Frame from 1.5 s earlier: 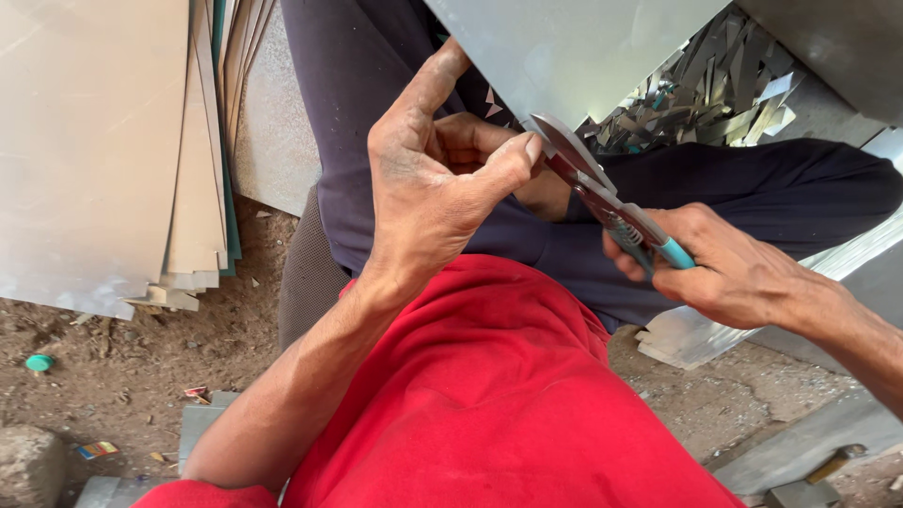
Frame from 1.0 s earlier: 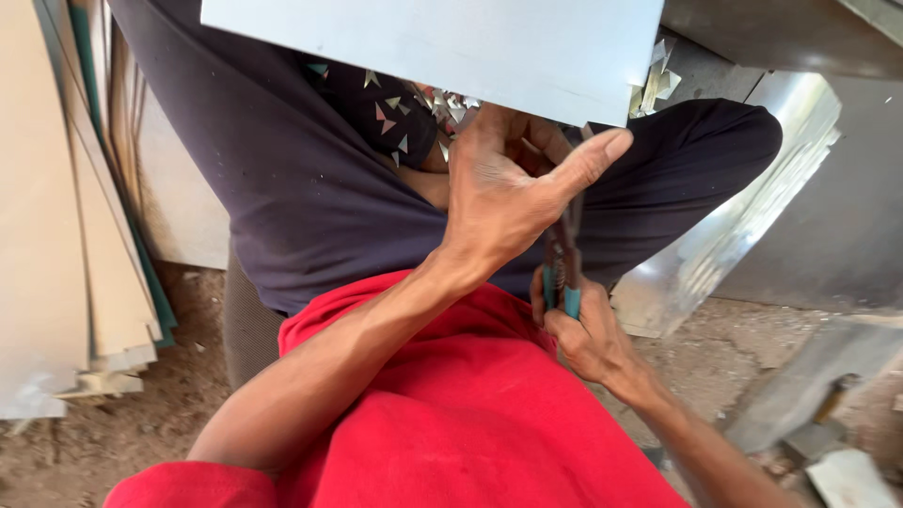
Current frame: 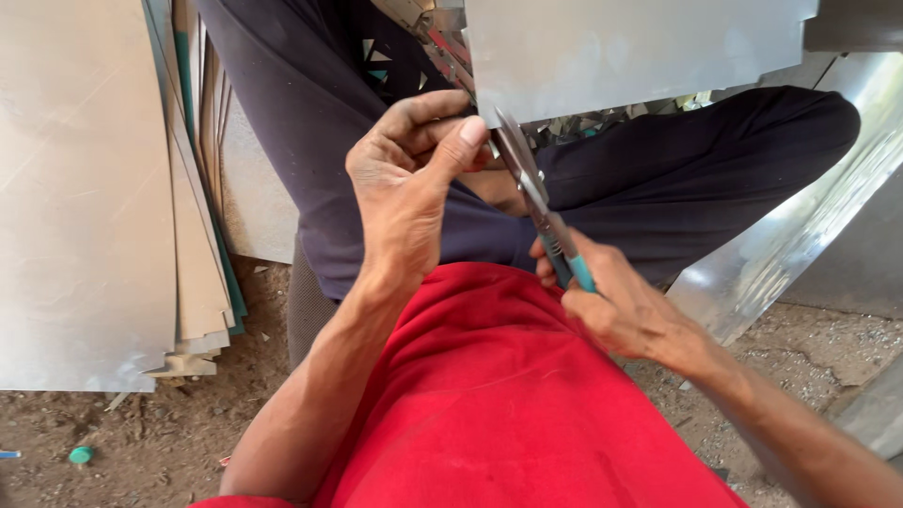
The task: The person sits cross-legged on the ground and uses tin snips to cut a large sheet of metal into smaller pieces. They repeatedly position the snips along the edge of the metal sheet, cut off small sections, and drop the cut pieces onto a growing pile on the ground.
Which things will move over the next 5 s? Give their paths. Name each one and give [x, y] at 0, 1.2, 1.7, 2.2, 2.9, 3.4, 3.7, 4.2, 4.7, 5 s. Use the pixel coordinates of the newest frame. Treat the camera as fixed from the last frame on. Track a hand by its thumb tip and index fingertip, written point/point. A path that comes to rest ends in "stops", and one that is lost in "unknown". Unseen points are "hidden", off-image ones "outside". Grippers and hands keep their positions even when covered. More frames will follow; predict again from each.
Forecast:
tin snips with teal handles: [540, 209] [503, 210] [500, 214] [549, 192] [567, 168] [597, 198] [604, 248] [616, 238] [635, 228] [614, 218]
silver metal sheet: [628, 49] [122, 158] [102, 266] stops
silver metal sheet: hidden hidden hidden hidden outside [662, 65] [639, 64] [628, 95] [593, 94] [649, 74]
left hand: [474, 123]/[458, 99] outside unknown
right hand: [572, 298]/[541, 258] [532, 270]/[527, 270] [525, 281]/[520, 277] [552, 269]/[538, 257] [579, 264]/[553, 235] [620, 281]/[596, 262] [577, 338]/[553, 271] [587, 319]/[568, 273] [597, 298]/[575, 274] [620, 285]/[614, 272]

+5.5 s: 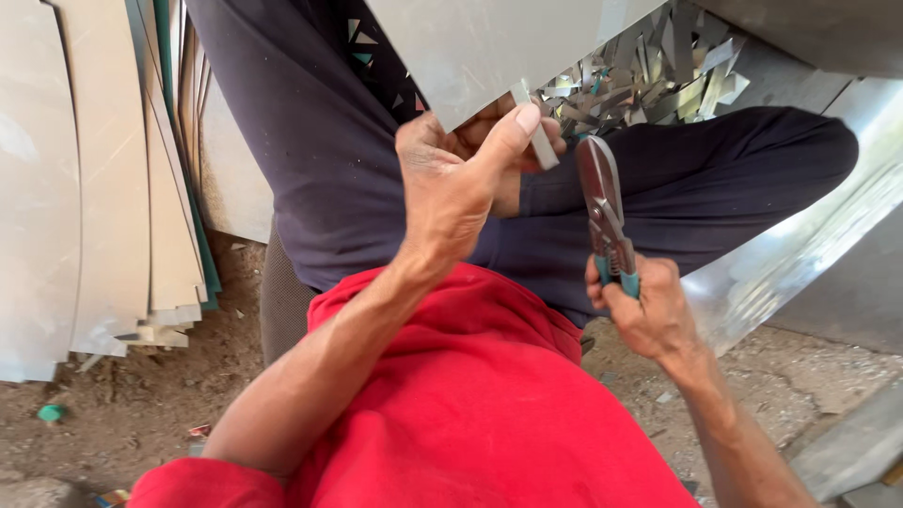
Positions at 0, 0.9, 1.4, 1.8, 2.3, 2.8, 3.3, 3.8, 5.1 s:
tin snips with teal handles: [607, 223] [550, 166] [573, 192] [586, 222] [609, 253] [624, 242] [626, 247] [617, 249] [564, 261]
silver metal sheet: [501, 42] [526, 54] [549, 63] [540, 61] outside [515, 50] [509, 54] [523, 72] [702, 31]
left hand: [532, 114]/[523, 98] [434, 118]/[404, 48] [541, 123]/[532, 87] [547, 143]/[528, 71] [521, 103]/[527, 72] [668, 155]/[664, 153] [649, 168]/[638, 152] [634, 151]/[621, 138] [636, 35]/[626, 52]
right hand: [608, 288]/[590, 283] [588, 247]/[575, 232] [581, 284]/[557, 249] [591, 305]/[571, 290] [590, 328]/[571, 315] [591, 321]/[574, 277] [590, 318]/[575, 302] [588, 320]/[570, 312] [562, 330]/[555, 326]

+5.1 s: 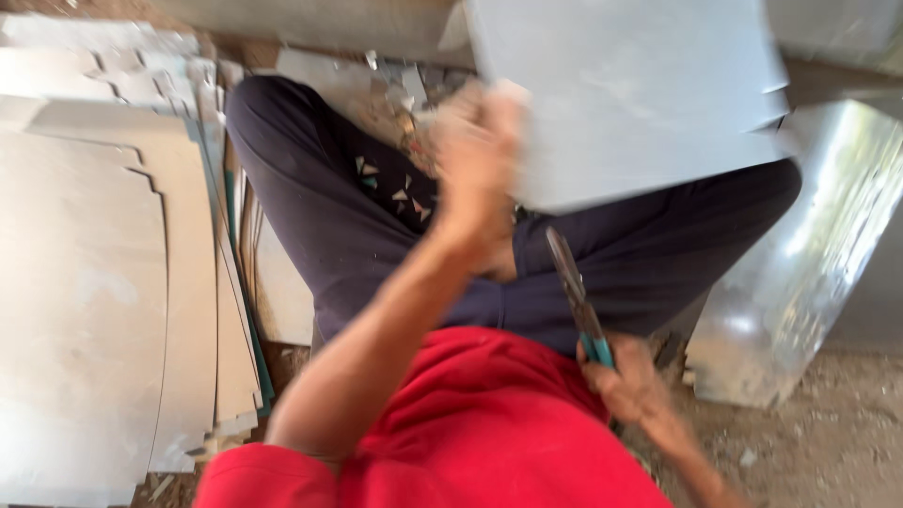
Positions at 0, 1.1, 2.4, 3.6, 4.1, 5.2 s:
tin snips with teal handles: [577, 299] [506, 160] [619, 255] [599, 228] [616, 221] [554, 218]
silver metal sheet: [628, 92] outside [537, 44] [630, 128] [471, 94] [503, 109]
left hand: [549, 112]/[555, 123] [376, 113]/[367, 103] [426, 27]/[437, 81] [520, 78]/[513, 102] [623, 115]/[624, 112] [479, 161]/[449, 104]
right hand: [591, 365]/[585, 363] [563, 209]/[526, 194] [632, 314]/[623, 314] [628, 294]/[622, 297] [589, 295]/[575, 270] [593, 290]/[547, 244]

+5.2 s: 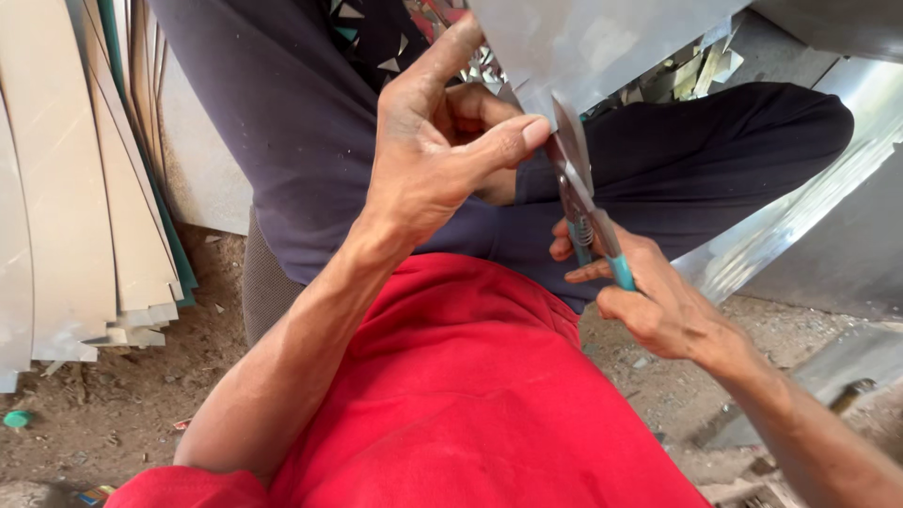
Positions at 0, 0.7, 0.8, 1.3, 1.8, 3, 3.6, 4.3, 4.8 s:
tin snips with teal handles: [580, 198] [579, 197] [582, 207] [597, 217] [643, 208] [611, 186] [535, 155] [576, 144] [533, 128]
silver metal sheet: [593, 49] [582, 47] [589, 39] outside outside outside outside outside outside
left hand: [535, 122]/[504, 9] [539, 142]/[531, 88] [557, 141]/[535, 87] [544, 100]/[546, 77] [713, 116]/[702, 102] [622, 63]/[612, 36] [125, 62]/[127, 65] outside outside
right hand: [611, 299]/[560, 225] [600, 270]/[593, 249] [599, 269]/[591, 260] [595, 285]/[581, 280] [599, 274]/[589, 220] [586, 255]/[576, 242] [538, 239]/[518, 222] [561, 243]/[542, 210] [570, 221]/[528, 189]

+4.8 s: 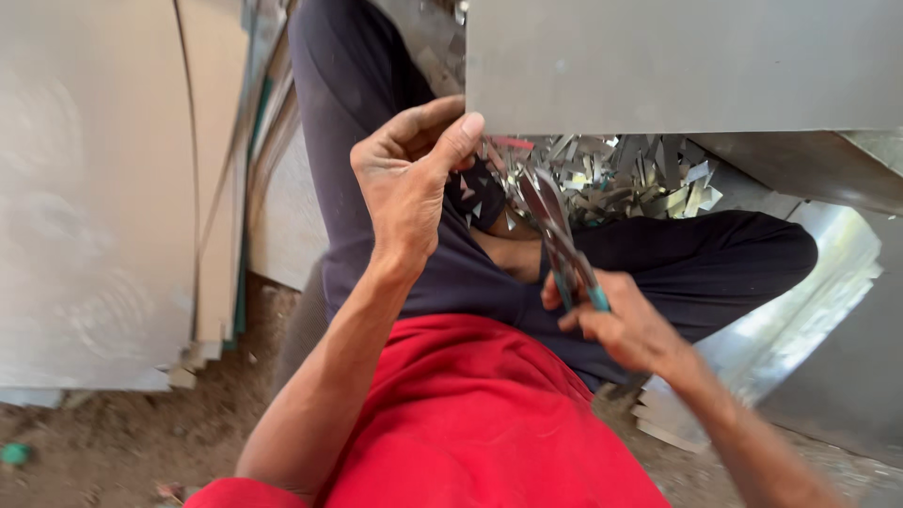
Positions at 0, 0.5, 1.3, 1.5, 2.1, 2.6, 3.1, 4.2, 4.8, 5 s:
tin snips with teal handles: [560, 243] [550, 187] [621, 344] [607, 332] [626, 308] [620, 304] [650, 302] [614, 354] [583, 272] [587, 273]
silver metal sheet: [677, 63] [628, 78] [637, 147] [659, 171] [690, 213] [641, 211] [498, 119] [600, 182] [615, 166] [616, 168]
left hand: [473, 125]/[463, 103] [452, 139]/[403, 133] [592, 138]/[569, 182] [628, 188]/[621, 205] [633, 221]/[641, 201] [619, 147]/[609, 157] [692, 222]/[688, 212] [591, 175]/[581, 170] [545, 208]/[542, 206] [547, 208]/[543, 208]
right hand: [586, 320]/[552, 290] [603, 247]/[574, 231] [604, 400]/[596, 386] [597, 392]/[581, 385] [605, 385]/[585, 355] [609, 371]/[596, 365] [609, 365]/[599, 332] [613, 414]/[593, 394] [613, 361]/[572, 298] [613, 350]/[590, 330]

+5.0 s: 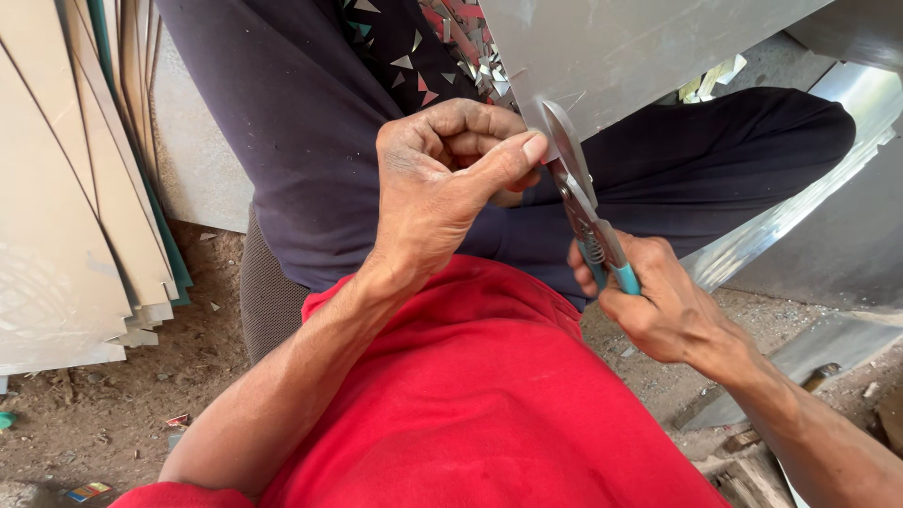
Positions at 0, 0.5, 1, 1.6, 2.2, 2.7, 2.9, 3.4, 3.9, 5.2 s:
tin snips with teal handles: [580, 200] [580, 199] [591, 216] [613, 226] [640, 200] [621, 250] [633, 228] [613, 213] [628, 275] [625, 246]
silver metal sheet: [621, 49] [624, 52] [723, 20] outside outside outside outside outside [589, 20] [656, 46]
left hand: [533, 136]/[526, 131] [546, 156]/[537, 153] [565, 163]/[546, 145] [689, 95]/[662, 76] [702, 133]/[682, 116] [687, 140]/[668, 124] [686, 166]/[671, 150] [700, 163]/[679, 151] [575, 137]/[562, 111] [590, 155]/[562, 116]
right hand: [610, 294]/[583, 267] [612, 295]/[586, 263] [615, 291]/[614, 282] [575, 290]/[564, 241] [594, 275]/[583, 239] [596, 321]/[576, 273] [609, 314]/[589, 260] [582, 289]/[579, 271] [607, 346]/[590, 306] [655, 313]/[660, 317]

